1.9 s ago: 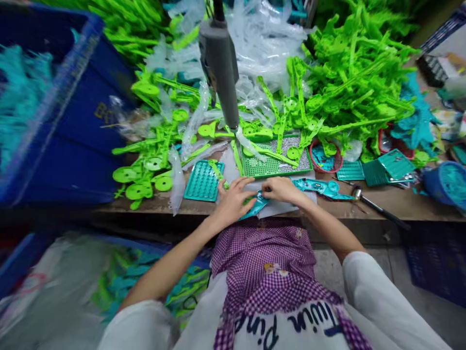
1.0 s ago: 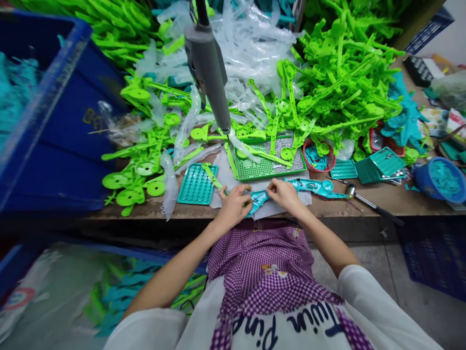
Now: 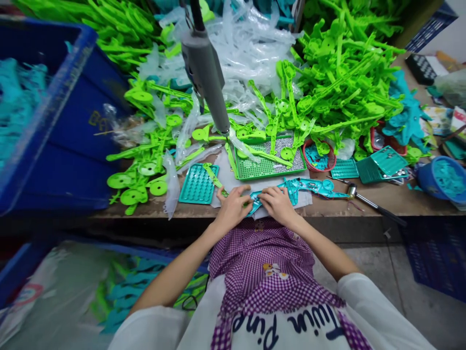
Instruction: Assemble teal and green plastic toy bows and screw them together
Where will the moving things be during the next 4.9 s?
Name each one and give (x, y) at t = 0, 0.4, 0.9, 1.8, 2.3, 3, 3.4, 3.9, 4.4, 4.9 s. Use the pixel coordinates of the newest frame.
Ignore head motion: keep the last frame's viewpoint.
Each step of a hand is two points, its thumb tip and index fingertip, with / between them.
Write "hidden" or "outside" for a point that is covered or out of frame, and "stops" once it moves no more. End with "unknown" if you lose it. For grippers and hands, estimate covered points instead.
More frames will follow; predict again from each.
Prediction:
teal toy bow body: (293, 190) (291, 187) (290, 188) (282, 194) stops
green bow limb inner half: (218, 182) (218, 182) (224, 190) (223, 191) (223, 188) stops
left hand: (250, 201)/(252, 206) (252, 199)/(251, 205) (233, 199)/(230, 190) (218, 187)/(215, 181) (219, 186)/(216, 181) (220, 189)/(223, 187) (222, 188)/(221, 188) (219, 190)/(221, 191) (218, 189)/(221, 191) (214, 185)/(223, 189)
right hand: (260, 199)/(256, 197) (256, 192)/(257, 194) (256, 194)/(254, 193) (232, 209)/(229, 201) (227, 194)/(222, 190) stops

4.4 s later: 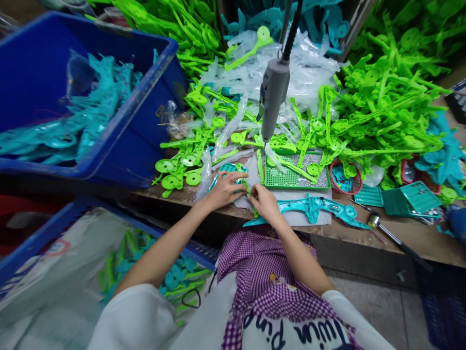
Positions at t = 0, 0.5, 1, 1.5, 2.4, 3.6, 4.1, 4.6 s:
clear plastic blade piece: (274, 157) (274, 157) (274, 157) (274, 157) (274, 157) (284, 165) (204, 167) (217, 209)
left hand: (243, 192)/(245, 193) (241, 187)/(248, 192) (247, 186)/(247, 186) (245, 181)/(245, 176) (242, 180)/(248, 177) (233, 181)/(237, 173) (215, 160)/(209, 151) (221, 213)/(214, 207)
right hand: (249, 197)/(249, 195) (249, 197)/(250, 194) (250, 197)/(246, 193) (250, 196)/(244, 190) (250, 196)/(244, 188) (298, 178)/(295, 178) (273, 173)/(271, 163) (253, 198)/(253, 196)

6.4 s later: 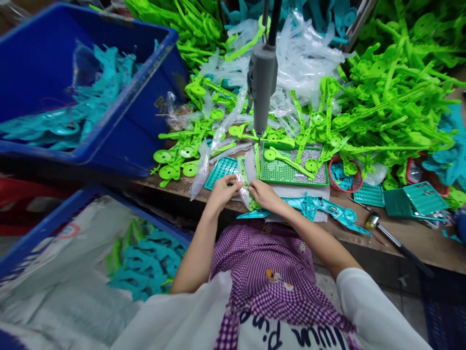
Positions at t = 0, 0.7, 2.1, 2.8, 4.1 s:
left hand: (246, 183)/(240, 178) (243, 184)/(243, 173) (238, 176)/(239, 164) (210, 226)/(207, 218) (217, 229)/(215, 222)
right hand: (249, 188)/(249, 192) (247, 189)/(243, 182) (242, 194)/(244, 183) (285, 242)/(280, 232) (285, 267)/(279, 262)

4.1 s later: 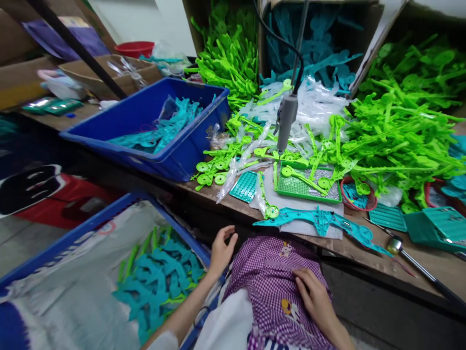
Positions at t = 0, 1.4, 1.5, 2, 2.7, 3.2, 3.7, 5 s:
green bow limb cover half: (206, 166) (200, 159) (201, 159) (261, 208) (265, 190) (262, 197) (264, 197) (265, 202)
left hand: (235, 232)/(233, 227) (195, 158)/(193, 154) (197, 169)/(197, 168) (259, 228)/(266, 225) (242, 175)/(241, 171) (263, 180)/(257, 173) (261, 182)/(262, 177) (261, 188)/(264, 186)
right hand: (298, 282)/(292, 276) (236, 213)/(229, 215) (240, 228)/(233, 232) (259, 196)/(262, 194) (277, 204)/(278, 201) (268, 217)/(266, 203) (273, 216)/(268, 205) (276, 222)/(268, 216)

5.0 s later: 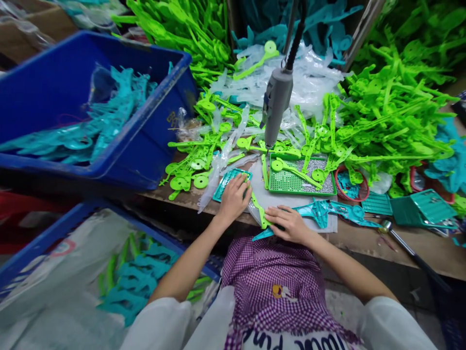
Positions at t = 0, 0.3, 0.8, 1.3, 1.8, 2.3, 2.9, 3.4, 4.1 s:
grey electric screwdriver: (277, 103) (277, 103) (277, 103) (281, 95) (292, 141) (292, 141) (308, 135) (239, 131) (227, 143)
right hand: (271, 226)/(262, 220) (270, 227)/(262, 219) (270, 222)/(263, 218) (263, 109)/(273, 85) (274, 143)/(277, 145) (280, 142)/(277, 149) (285, 133)/(274, 136) (227, 136)/(234, 151) (218, 147)/(230, 157)

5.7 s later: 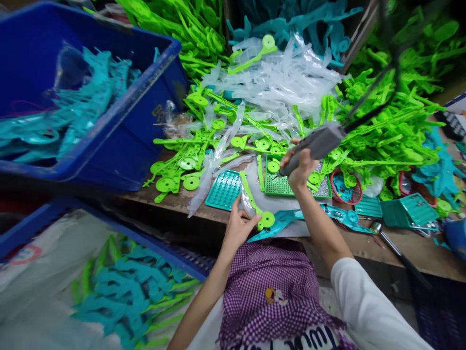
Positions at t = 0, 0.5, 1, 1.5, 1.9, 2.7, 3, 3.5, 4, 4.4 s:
grey electric screwdriver: (313, 148) (279, 170) (259, 177) (298, 148) (295, 147) (294, 195) (332, 174) (297, 148) stops
right hand: (299, 151)/(282, 146) (252, 180)/(250, 184) (235, 188)/(245, 192) (283, 147)/(275, 152) (282, 149)/(275, 156) (281, 214)/(256, 190) (305, 175)/(284, 167) (285, 150)/(278, 156) (287, 150)/(279, 156) (283, 151)/(279, 158)

